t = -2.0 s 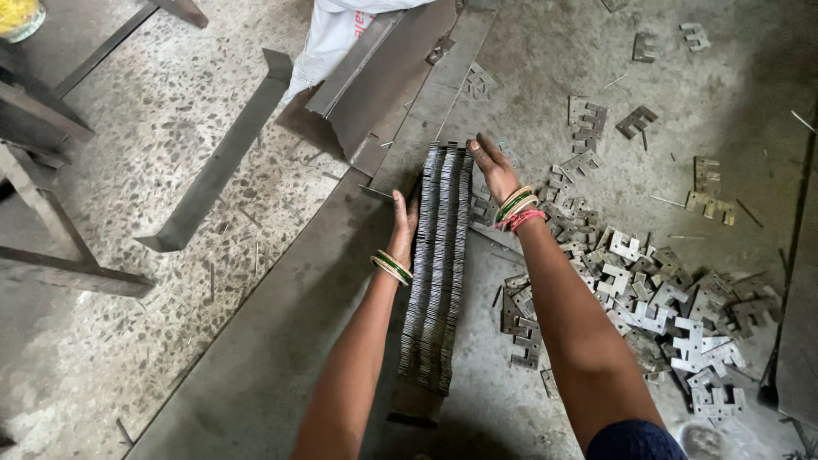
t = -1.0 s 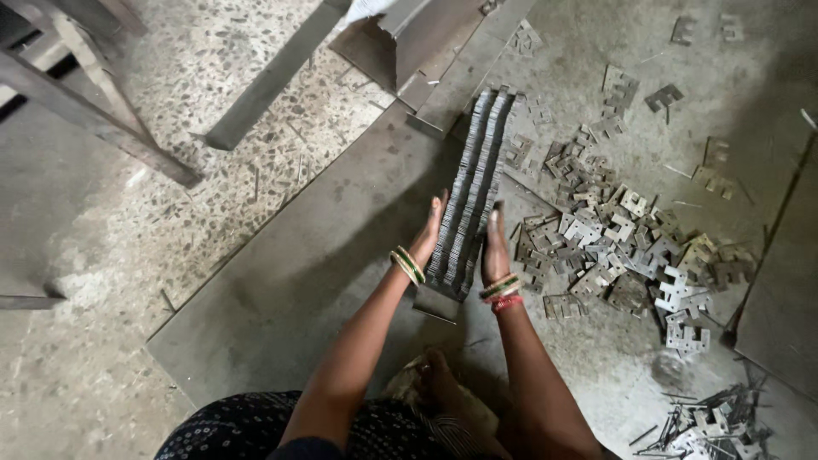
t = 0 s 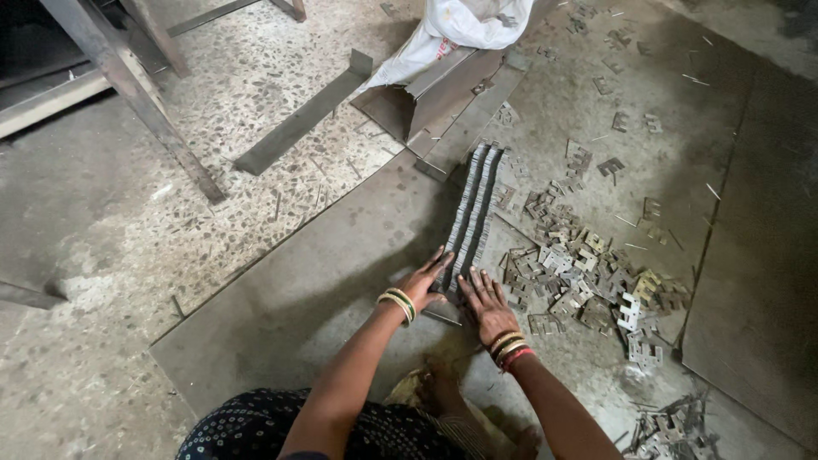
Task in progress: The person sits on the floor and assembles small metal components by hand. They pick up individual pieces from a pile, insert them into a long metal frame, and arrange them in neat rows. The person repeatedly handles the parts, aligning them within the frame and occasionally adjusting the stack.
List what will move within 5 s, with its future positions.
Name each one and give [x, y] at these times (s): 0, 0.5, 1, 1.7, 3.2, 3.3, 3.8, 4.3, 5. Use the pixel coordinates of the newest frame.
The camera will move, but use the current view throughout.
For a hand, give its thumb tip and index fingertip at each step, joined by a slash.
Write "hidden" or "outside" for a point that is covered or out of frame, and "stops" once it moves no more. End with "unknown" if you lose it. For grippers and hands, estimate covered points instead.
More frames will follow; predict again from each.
left hand: [453, 300]/[465, 242] [496, 326]/[511, 228] [632, 372]/[637, 239] outside outside/[695, 452] outside/[680, 447] outside outside [776, 452]/[763, 452]
right hand: [468, 300]/[453, 263] [574, 347]/[561, 293] outside outside outside outside outside outside outside

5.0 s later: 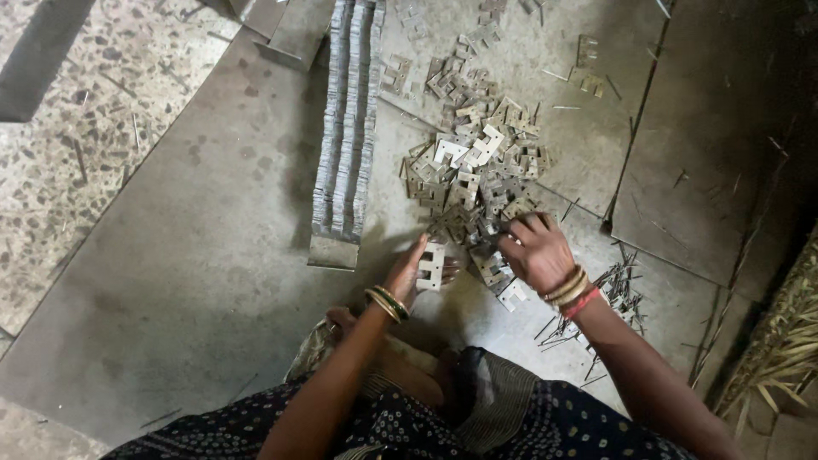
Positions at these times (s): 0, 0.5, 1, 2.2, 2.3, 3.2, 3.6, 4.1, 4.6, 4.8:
small stack of E-shaped metal plates: [431, 266] [431, 270] [437, 282] [432, 277] [436, 280] [458, 293] [452, 290] [440, 283] [440, 289] [444, 293]
left hand: [419, 240]/[432, 242] [420, 248]/[444, 251] [418, 251]/[454, 263] [433, 256]/[440, 245] [435, 260]/[439, 249] [458, 275]/[465, 258] [439, 256]/[470, 258] [421, 255]/[454, 258] [427, 262]/[443, 257] [434, 266]/[450, 265]
right hand: [505, 246]/[494, 232] [487, 272]/[494, 262] [486, 295]/[494, 269] [527, 259]/[533, 246] [530, 262]/[541, 239] [505, 275]/[494, 261] [516, 268]/[506, 257] [564, 277]/[572, 272] [559, 279]/[578, 270] [556, 285]/[575, 270]

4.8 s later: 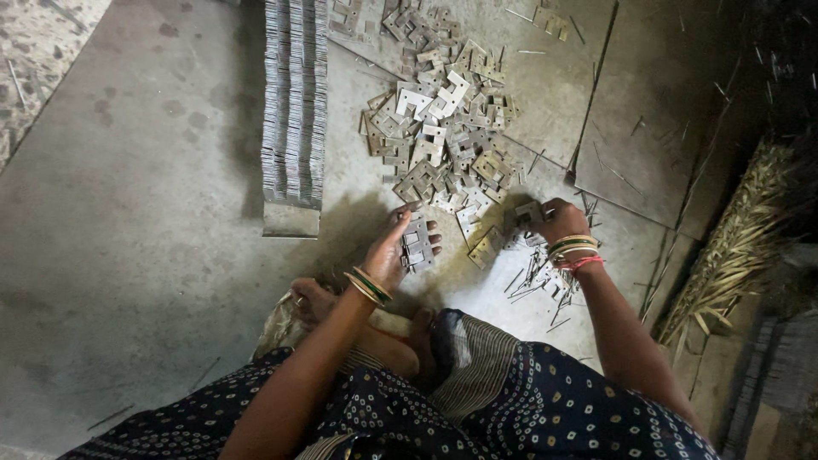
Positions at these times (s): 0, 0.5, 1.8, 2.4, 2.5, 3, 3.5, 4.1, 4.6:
small stack of E-shaped metal plates: [417, 241] [412, 242] [414, 245] [405, 248] [405, 248] [406, 252] [405, 248] [396, 245] [394, 243]
left hand: [405, 215]/[420, 213] [400, 213]/[413, 205] [390, 211]/[417, 222] [383, 210]/[419, 222] [384, 214]/[420, 225] [383, 216]/[419, 222] [381, 216]/[416, 231] [369, 209]/[403, 218] [370, 213]/[373, 194]
right hand: [524, 226]/[542, 211] [524, 216]/[545, 209] [473, 246]/[475, 233] [493, 258]/[486, 247] [497, 248]/[490, 245] [469, 247]/[488, 231] [456, 226]/[461, 211] [447, 219]/[447, 209] [494, 196]/[486, 167]

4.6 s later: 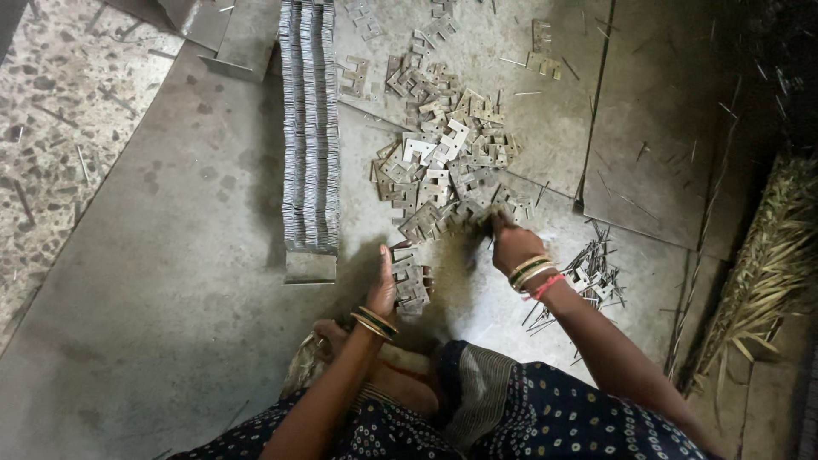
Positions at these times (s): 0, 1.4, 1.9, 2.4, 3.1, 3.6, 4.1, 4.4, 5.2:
small stack of E-shaped metal plates: [409, 280] [413, 281] [416, 286] [419, 270] [420, 281] [429, 277] [428, 274] [430, 280] [424, 283]
left hand: [384, 253]/[388, 233] [423, 267]/[415, 248] [424, 275]/[420, 255] [428, 268]/[411, 239] [395, 248]/[429, 255] [400, 236]/[440, 252] [398, 237]/[434, 253] [416, 243]/[436, 253] [424, 248]/[433, 249]
right hand: [503, 229]/[494, 201] [480, 254]/[490, 245] [472, 231]/[488, 200] [461, 280]/[458, 266] [468, 276]/[459, 280] [500, 210]/[523, 205] [506, 247]/[498, 227] [505, 249]/[526, 224] [482, 273]/[487, 249]

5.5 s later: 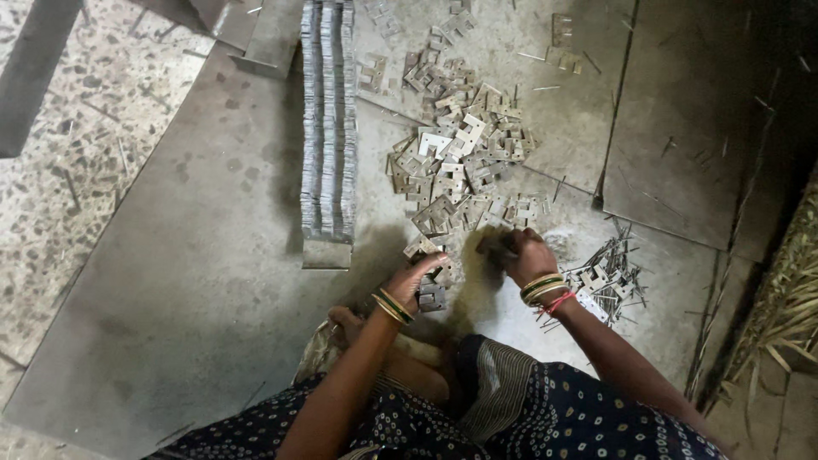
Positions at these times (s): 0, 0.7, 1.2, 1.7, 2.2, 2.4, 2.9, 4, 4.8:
left hand: [440, 256]/[449, 254] [440, 245]/[452, 245] [410, 242]/[435, 249] [412, 243]/[433, 249] [431, 253]/[442, 261] [427, 253]/[433, 252] [441, 265]/[447, 261] [436, 257]/[436, 243] [411, 249]/[419, 242]
right hand: [499, 250]/[510, 241] [465, 271]/[467, 255] [489, 246]/[493, 235] [494, 250]/[506, 239] [494, 205]/[503, 192] [485, 247]/[495, 242] [518, 214]/[544, 195] [518, 237]/[529, 226] [501, 258]/[491, 234]

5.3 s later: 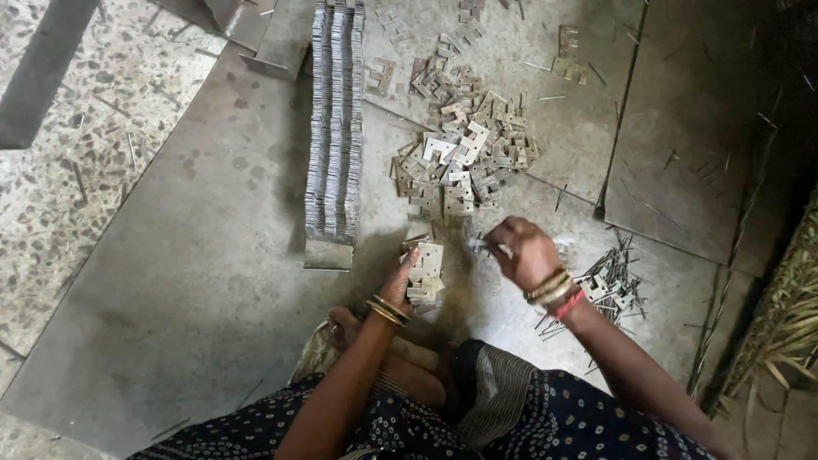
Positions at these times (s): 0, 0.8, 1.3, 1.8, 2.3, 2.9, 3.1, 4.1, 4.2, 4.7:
small stack of E-shaped metal plates: [424, 272] [419, 270] [413, 270] [409, 264] [411, 270] [418, 273] [420, 270] [471, 270] [461, 263] [468, 255]
left hand: [417, 246]/[433, 252] [393, 239]/[415, 241] [402, 248]/[412, 250] [392, 232]/[406, 248] [401, 246]/[417, 250] [409, 246]/[424, 251] [414, 245]/[431, 252] [463, 294]/[461, 245] [469, 285]/[454, 240] [445, 210]/[465, 200]
right hand: [491, 242]/[489, 234] [497, 270]/[497, 244] [461, 242]/[450, 222] [475, 230]/[478, 216] [480, 221]/[483, 214] [493, 255]/[489, 228] [477, 249]/[477, 245] [465, 290]/[479, 235] [463, 286]/[471, 235] [471, 280]/[486, 224]

